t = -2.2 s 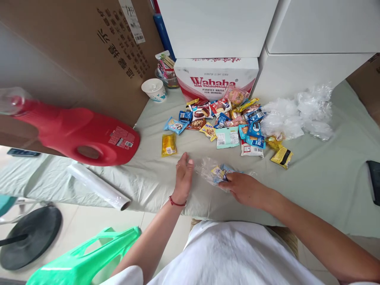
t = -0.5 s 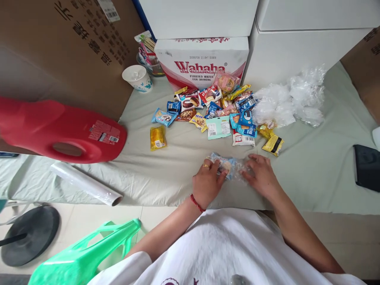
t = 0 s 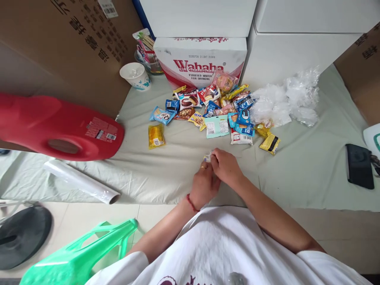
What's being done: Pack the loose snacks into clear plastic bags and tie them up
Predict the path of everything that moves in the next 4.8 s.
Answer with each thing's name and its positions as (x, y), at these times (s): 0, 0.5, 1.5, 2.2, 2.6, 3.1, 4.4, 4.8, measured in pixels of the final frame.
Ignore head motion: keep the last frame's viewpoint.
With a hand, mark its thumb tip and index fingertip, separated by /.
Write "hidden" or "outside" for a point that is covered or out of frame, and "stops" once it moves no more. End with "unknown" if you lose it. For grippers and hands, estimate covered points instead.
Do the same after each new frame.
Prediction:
plastic-wrapped blue snack bundle: (210, 158) (222, 165) (349, 115) hidden hidden (324, 74) hidden hidden
clear plastic sheet: hidden hidden hidden hidden (263, 105) (246, 141) (233, 142) (225, 148)
right hand: (214, 156)/(212, 160) (230, 162)/(222, 166) (349, 117)/(353, 123) (315, 79)/(309, 84) (258, 116)/(256, 117) (256, 130)/(258, 138) (238, 141)/(242, 146) (229, 151)/(232, 148)

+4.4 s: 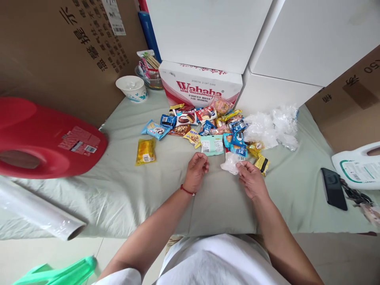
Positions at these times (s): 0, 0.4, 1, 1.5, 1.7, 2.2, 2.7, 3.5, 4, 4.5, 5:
clear plastic sheet: (230, 163) (223, 169) (218, 161) (224, 166) (222, 168) (235, 175) (225, 171) (227, 156) (222, 164) (227, 165) (223, 169)
left hand: (211, 158)/(209, 160) (221, 167)/(220, 167) (213, 160)/(211, 160) (215, 163)/(213, 164) (216, 162)/(214, 165) (220, 170)/(224, 170) (219, 167)/(219, 161) (209, 162)/(209, 166) (210, 159)/(218, 161) (215, 162)/(220, 164) (209, 155)/(207, 163)
right hand: (236, 163)/(239, 168) (228, 172)/(228, 169) (233, 165)/(233, 168) (234, 167)/(234, 171) (236, 166)/(238, 172) (265, 170)/(256, 175) (238, 177)/(236, 179) (235, 171)/(235, 171) (227, 176)/(228, 177) (232, 176)/(233, 177) (231, 185)/(231, 186)

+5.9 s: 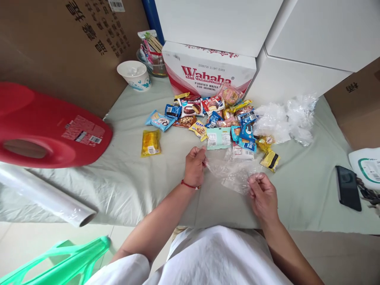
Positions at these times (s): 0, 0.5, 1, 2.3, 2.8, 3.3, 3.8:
clear plastic sheet: (233, 171) (243, 175) (223, 177) (210, 186) (194, 194) (203, 187) (218, 188)
left hand: (208, 147)/(199, 157) (213, 152)/(207, 160) (195, 176)/(191, 155) (180, 182)/(177, 189) (184, 210)/(164, 207) (166, 158)/(161, 156) (201, 168)/(199, 155)
right hand: (250, 179)/(252, 182) (278, 183)/(279, 181) (220, 193)/(212, 193) (229, 176)/(231, 174) (203, 163)/(204, 167) (233, 157)/(234, 161) (246, 173)/(245, 162)

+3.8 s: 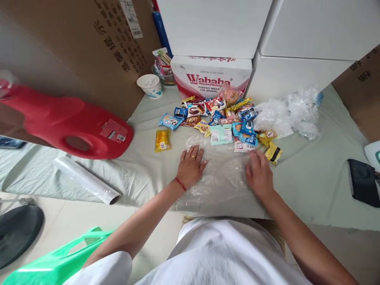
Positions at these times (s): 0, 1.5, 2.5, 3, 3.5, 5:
clear plastic sheet: (220, 178) (212, 180) stops
long yellow snack bar: (241, 104) (241, 104) (206, 157) (209, 155) (206, 157) (210, 158)
left hand: (205, 161)/(203, 150) (202, 157)/(202, 146) (200, 157)/(201, 145) (200, 158)/(202, 145) (200, 159)/(201, 145) (203, 166)/(209, 163)
right hand: (247, 165)/(246, 155) (234, 121)/(230, 120) (212, 158)/(205, 150) (212, 168)/(207, 151) (215, 167)/(208, 154) (234, 119)/(234, 119)

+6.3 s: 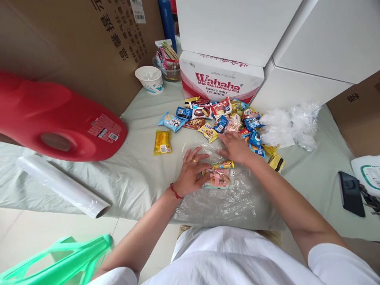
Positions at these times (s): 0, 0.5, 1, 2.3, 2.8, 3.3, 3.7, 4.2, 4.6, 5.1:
clear plastic sheet: (218, 190) (218, 187) (219, 187) (221, 188) (217, 180) (213, 174) (201, 176) (204, 173) stops
long yellow snack bar: (221, 165) (221, 165) (221, 165) (221, 165) (221, 165) (211, 164) (207, 163) (206, 162) (212, 163) (204, 163)
small pink snack packet: (217, 178) (217, 178) (218, 181) (217, 175) (219, 180) (213, 175) (211, 173) (209, 172) (218, 173) (209, 174)
left hand: (211, 173)/(212, 169) (210, 173)/(215, 171) (211, 172)/(216, 173) (205, 193)/(223, 190) (208, 188)/(221, 184) (195, 184)/(216, 184) (186, 182)/(179, 167) (192, 180)/(192, 167) (210, 177)/(217, 174) (192, 172)/(192, 163)
right hand: (219, 150)/(218, 136) (224, 150)/(221, 153) (220, 175)/(217, 177) (215, 186)/(202, 185) (228, 210)/(223, 207) (222, 169)/(218, 167) (219, 169)/(217, 167) (217, 169)/(215, 166) (227, 159)/(225, 156) (209, 170)/(202, 165)

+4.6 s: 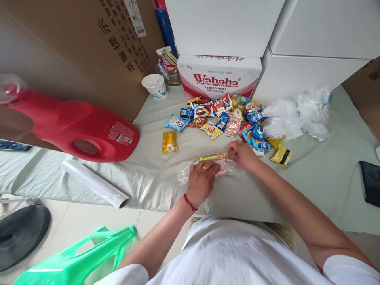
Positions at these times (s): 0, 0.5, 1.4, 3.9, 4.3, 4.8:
clear plastic sheet: (209, 168) (207, 168) (218, 165) hidden (335, 94) (335, 94)
long yellow snack bar: (213, 158) (206, 158) (211, 157) hidden (332, 100) (332, 100)
small pink snack packet: (220, 167) (211, 169) (221, 166) hidden hidden hidden
crumpled clear plastic piece: hidden hidden (275, 128) (275, 128) (275, 123) (235, 152)
left hand: (212, 171)/(220, 169) (195, 167)/(196, 160) (212, 167)/(219, 165) unknown
right hand: (229, 154)/(227, 151) (212, 165)/(206, 161) (225, 163)/(216, 155) unknown

